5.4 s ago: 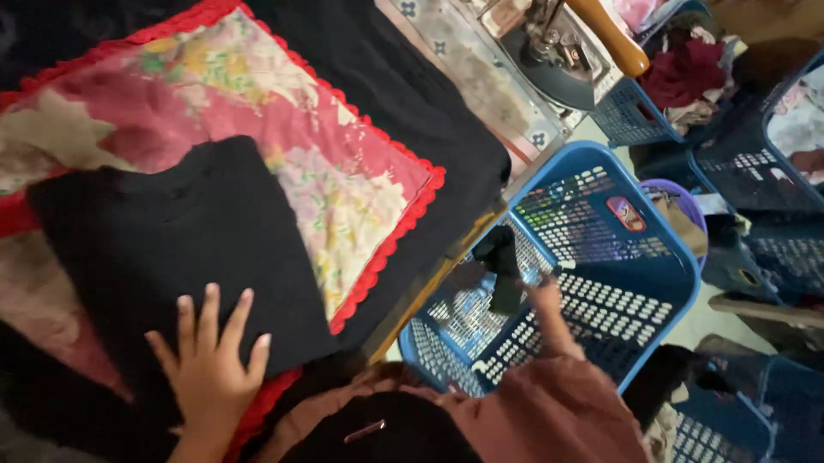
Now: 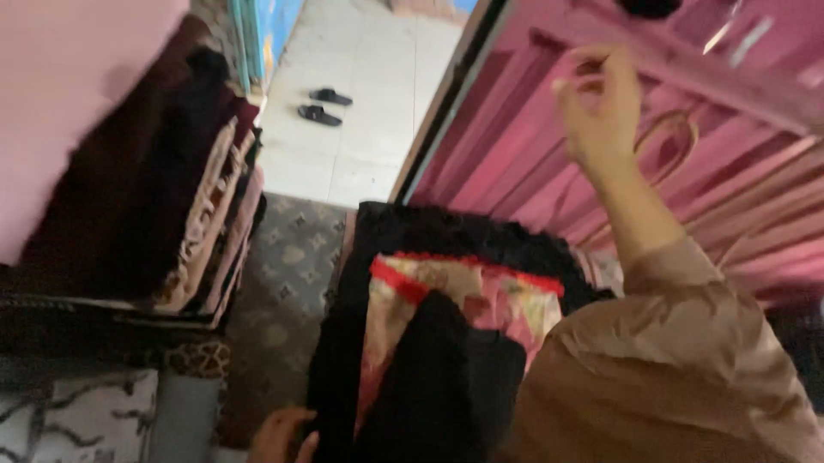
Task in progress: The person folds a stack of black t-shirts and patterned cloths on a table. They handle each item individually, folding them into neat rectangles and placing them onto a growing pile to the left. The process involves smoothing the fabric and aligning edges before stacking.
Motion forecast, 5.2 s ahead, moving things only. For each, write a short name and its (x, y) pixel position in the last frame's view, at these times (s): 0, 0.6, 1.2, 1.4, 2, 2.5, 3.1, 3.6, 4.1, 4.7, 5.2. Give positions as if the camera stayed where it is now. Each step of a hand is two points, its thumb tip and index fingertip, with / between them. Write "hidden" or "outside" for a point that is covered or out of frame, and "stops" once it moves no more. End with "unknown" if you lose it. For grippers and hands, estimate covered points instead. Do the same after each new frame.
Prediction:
plain black folded t-shirt: (444, 386) (444, 380) (483, 362) (519, 373) (389, 408) (182, 364) (204, 397) (220, 405) (173, 414) (174, 407) (113, 355)
pink floral cloth with red lace trim: (476, 302) (476, 302) (476, 302) (476, 302) (476, 302) (476, 302) (476, 302) (476, 302) (476, 302) (476, 302) (485, 372)
left hand: (306, 442)/(305, 426) (384, 404)/(354, 387) (404, 401)/(391, 395) (416, 415)/(420, 418) outside outside/(114, 443) outside outside (128, 351)/(112, 300) (142, 354)/(122, 307) (268, 427)/(270, 395)
right hand: (559, 87)/(576, 63) (489, 426)/(490, 418) (512, 408)/(524, 374) (567, 391)/(566, 361) (417, 443)/(409, 349) (217, 296)/(235, 285) (254, 337)/(268, 315) (276, 335)/(291, 313) (244, 377)/(269, 353) (280, 333)/(264, 328) outside/(521, 451)

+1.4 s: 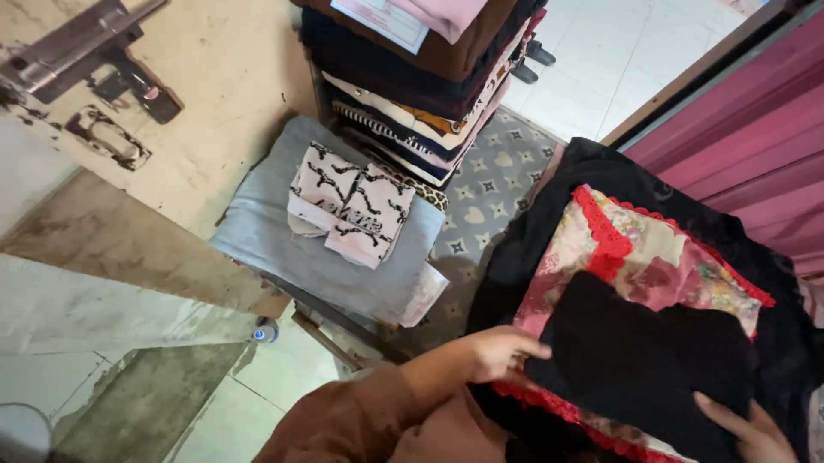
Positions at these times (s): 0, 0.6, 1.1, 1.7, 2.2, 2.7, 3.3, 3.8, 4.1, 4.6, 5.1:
plain black folded t-shirt: (644, 364) (535, 329) (343, 222) (339, 257) (345, 270) (312, 258) (310, 256) (284, 195) stops
pink floral cloth with red lace trim: (650, 277) (650, 277) (650, 277) (650, 277) (650, 277) (650, 277) (650, 277) (625, 345) (641, 338) (627, 347) (628, 322)
left hand: (544, 349)/(541, 355) (411, 312)/(443, 318) (295, 259)/(319, 251) (323, 299)/(326, 293) (226, 261)/(228, 257) (355, 186)/(357, 141) (358, 194)/(356, 151) (452, 291)/(460, 268) (494, 360)/(523, 361) (434, 344)/(457, 340) (486, 289)/(473, 289)
right hand: (696, 401)/(702, 376) (611, 356)/(605, 283) (424, 173)/(431, 172) (432, 222)/(443, 210) (439, 230)/(456, 218) (411, 250)/(429, 243) (455, 228)/(432, 220) (612, 452)/(617, 430) outside/(672, 442) outside (680, 428)/(678, 436)

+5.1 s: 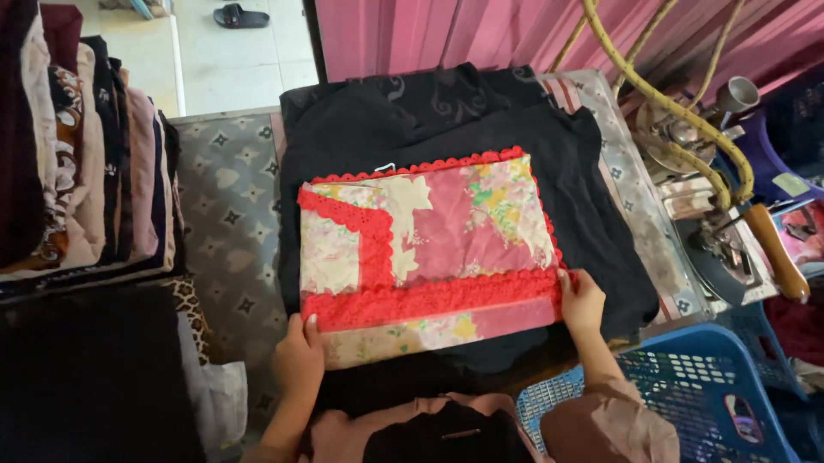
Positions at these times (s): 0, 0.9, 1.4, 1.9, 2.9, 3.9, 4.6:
pink floral cloth with red lace trim: (427, 255) (426, 253) (441, 275) (434, 282) (435, 278) (429, 288) (417, 279)
left hand: (314, 319)/(307, 326) (310, 207)/(299, 192) (313, 277)/(329, 263) (406, 287)/(408, 248) (304, 232)/(298, 228) (360, 269)/(343, 234) (361, 276)/(347, 240)
right hand: (560, 271)/(565, 276) (524, 182)/(532, 185) (557, 252)/(552, 242) (528, 261)/(561, 252) (552, 207)/(554, 216) (524, 253)/(537, 231) (534, 205)/(541, 210)

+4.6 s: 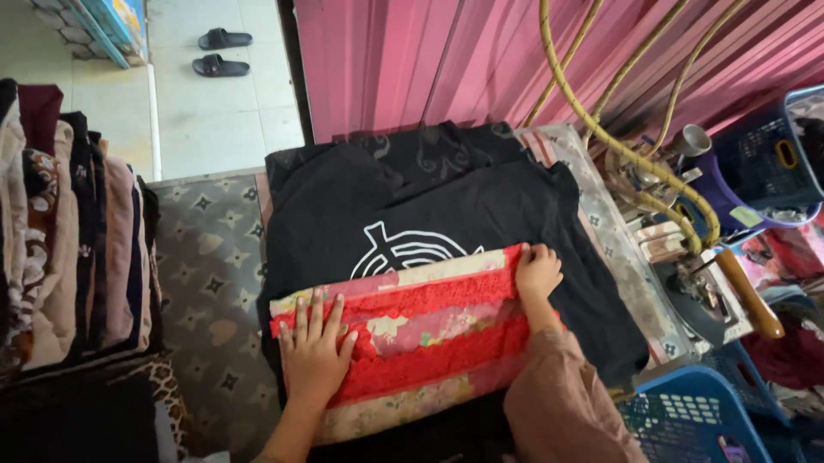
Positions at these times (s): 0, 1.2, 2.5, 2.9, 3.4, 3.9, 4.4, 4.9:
pink floral cloth with red lace trim: (412, 341) (381, 351) (377, 343) outside outside outside outside outside
left hand: (353, 334)/(338, 297) (374, 354)/(356, 312) (336, 395)/(342, 366) outside outside outside outside outside
right hand: (525, 245)/(532, 249) (392, 344)/(408, 317) (462, 307)/(454, 311) (260, 408)/(233, 393) (182, 434)/(167, 441) (206, 457)/(201, 447) outside outside

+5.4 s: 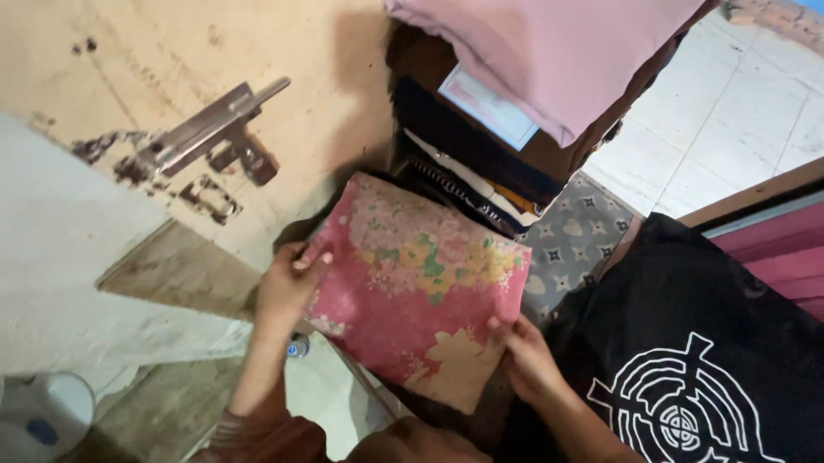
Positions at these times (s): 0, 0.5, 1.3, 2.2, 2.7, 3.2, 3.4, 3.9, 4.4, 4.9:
pink floral cloth with red lace trim: (415, 286) (402, 292) (409, 279) (378, 266) (342, 239) (371, 226) stops
black t-shirt with white circular emblem: (689, 399) (689, 399) (689, 399) (689, 399) (689, 399) (747, 455) (725, 435) (679, 399) (707, 431) (667, 403)
left hand: (319, 257)/(309, 247) (352, 187)/(334, 181) (292, 260)/(287, 246) (408, 257)/(412, 216) (397, 230)/(396, 183) (546, 428)/(549, 391) (526, 394)/(503, 348) (527, 374)/(508, 365) (531, 462)/outside (657, 343)/(672, 363)
right hand: (494, 325)/(488, 314) (535, 275)/(537, 265) (518, 279)/(523, 261) (447, 371)/(440, 369) (406, 391)/(400, 399) outside outside outside outside outside

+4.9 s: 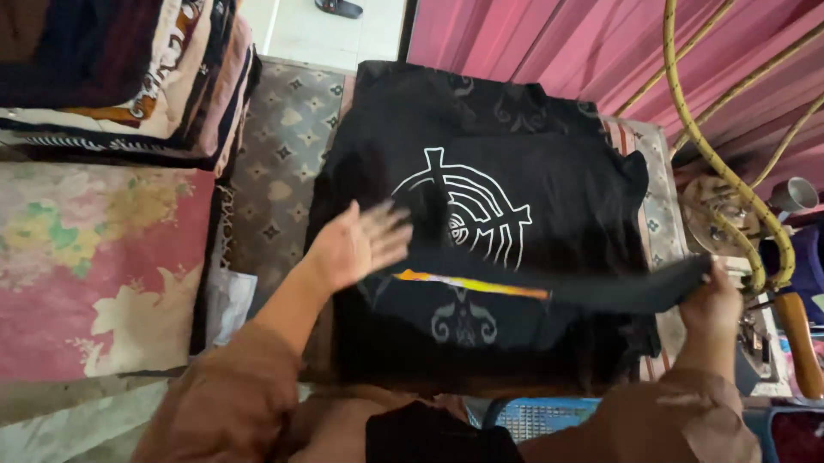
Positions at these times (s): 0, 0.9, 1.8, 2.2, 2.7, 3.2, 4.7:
black t-shirt with white circular emblem: (483, 225) (463, 236) (461, 238) (450, 230) (451, 221) (443, 221) (446, 252)
left hand: (353, 200)/(392, 204) (284, 292)/(279, 290) (316, 234)/(302, 223) (301, 286)/(282, 270) (299, 281)/(282, 274) (273, 259)/(264, 269) (274, 197)/(290, 195)
right hand: (714, 261)/(702, 253) (656, 301)/(651, 306) (553, 273)/(562, 255) (548, 271)/(552, 253) (566, 276)/(578, 252) (586, 273)/(601, 252) (523, 189)/(529, 176)

